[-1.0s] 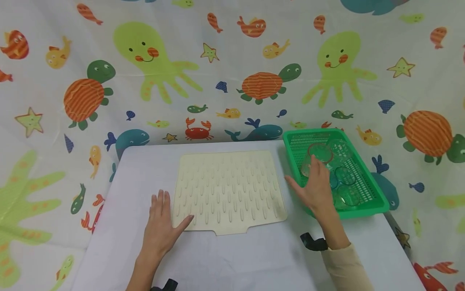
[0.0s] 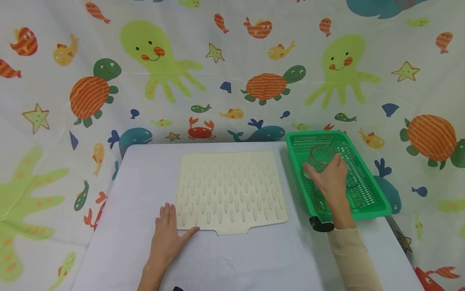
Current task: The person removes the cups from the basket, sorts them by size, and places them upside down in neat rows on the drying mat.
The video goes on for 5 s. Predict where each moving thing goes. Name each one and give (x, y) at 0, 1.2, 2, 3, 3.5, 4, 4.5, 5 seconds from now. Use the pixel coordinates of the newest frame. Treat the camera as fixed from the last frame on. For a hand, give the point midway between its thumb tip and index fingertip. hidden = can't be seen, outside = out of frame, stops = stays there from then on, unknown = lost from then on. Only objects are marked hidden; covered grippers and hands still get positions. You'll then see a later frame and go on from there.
tall pink transparent cup: (319, 160) (319, 161) (315, 163) (316, 156) (299, 161) (279, 172) (263, 183) (251, 195)
right hand: (321, 159) (322, 158) (316, 161) (320, 149) (302, 157) (280, 170) (263, 181) (248, 194)

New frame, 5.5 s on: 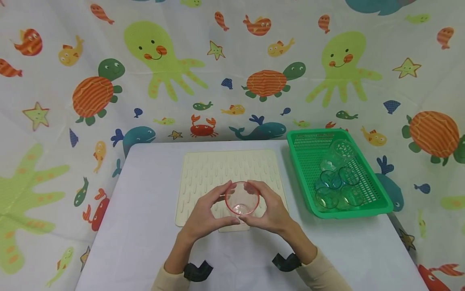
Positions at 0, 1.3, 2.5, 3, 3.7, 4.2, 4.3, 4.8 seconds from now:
tall pink transparent cup: (242, 200) (233, 201) (221, 198) (214, 193) (204, 165) (200, 155) stops
left hand: (233, 202) (227, 200) (201, 208) (201, 206) (183, 217) stops
right hand: (238, 200) (226, 216) (237, 188) (222, 174) (202, 152) (195, 145) stops

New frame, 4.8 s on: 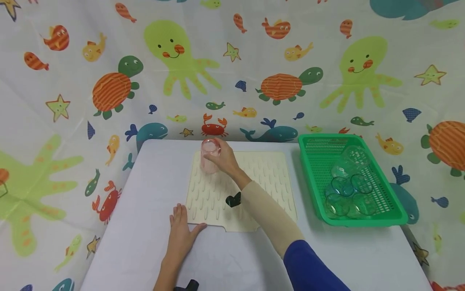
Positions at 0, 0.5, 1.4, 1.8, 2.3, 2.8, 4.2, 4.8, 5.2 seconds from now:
right hand: (204, 146) (203, 146) (213, 136) (230, 132) (269, 120) (309, 119) (360, 151) (356, 158) (355, 155)

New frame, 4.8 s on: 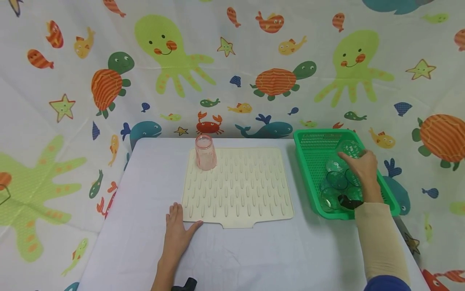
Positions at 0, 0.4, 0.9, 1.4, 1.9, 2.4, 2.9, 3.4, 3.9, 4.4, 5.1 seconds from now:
tall clear cup: (344, 154) (344, 152) (345, 143) (342, 134) (327, 135) (306, 141) (281, 156) (263, 168) (251, 177) (243, 184) (237, 190)
right hand: (350, 153) (350, 150) (349, 139) (348, 126) (332, 127) (306, 139) (281, 154) (261, 167) (249, 177) (241, 186) (236, 190)

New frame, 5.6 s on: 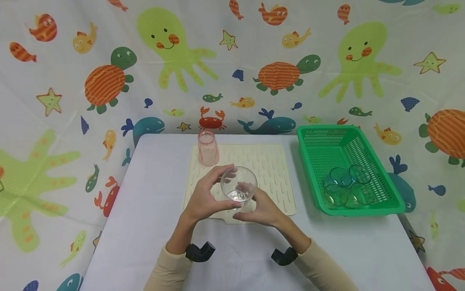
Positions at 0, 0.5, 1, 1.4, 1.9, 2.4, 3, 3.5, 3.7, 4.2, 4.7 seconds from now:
tall clear cup: (238, 187) (232, 188) (233, 192) (233, 189) (240, 170) (240, 159) (241, 152) stops
left hand: (233, 186) (222, 187) (208, 196) (215, 205) (204, 206) (189, 210) stops
right hand: (230, 200) (234, 200) (248, 188) (245, 176) (244, 157) (240, 146) (239, 141) (237, 140) (237, 140) (238, 140) (253, 132)

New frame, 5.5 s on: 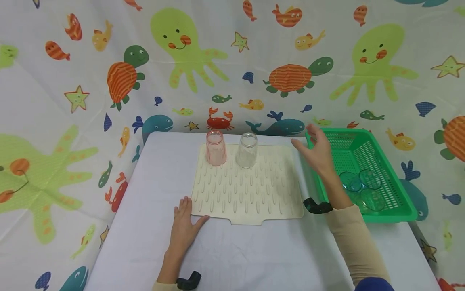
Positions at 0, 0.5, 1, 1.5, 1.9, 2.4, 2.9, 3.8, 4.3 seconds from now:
short green transparent cup: (344, 201) (344, 201) (344, 201) (344, 201) (344, 201) (343, 199) (341, 197) (341, 183) (325, 174)
right hand: (298, 132) (327, 146) (338, 166) (342, 185) (342, 196) (342, 199) (341, 198) (343, 180) (327, 173)

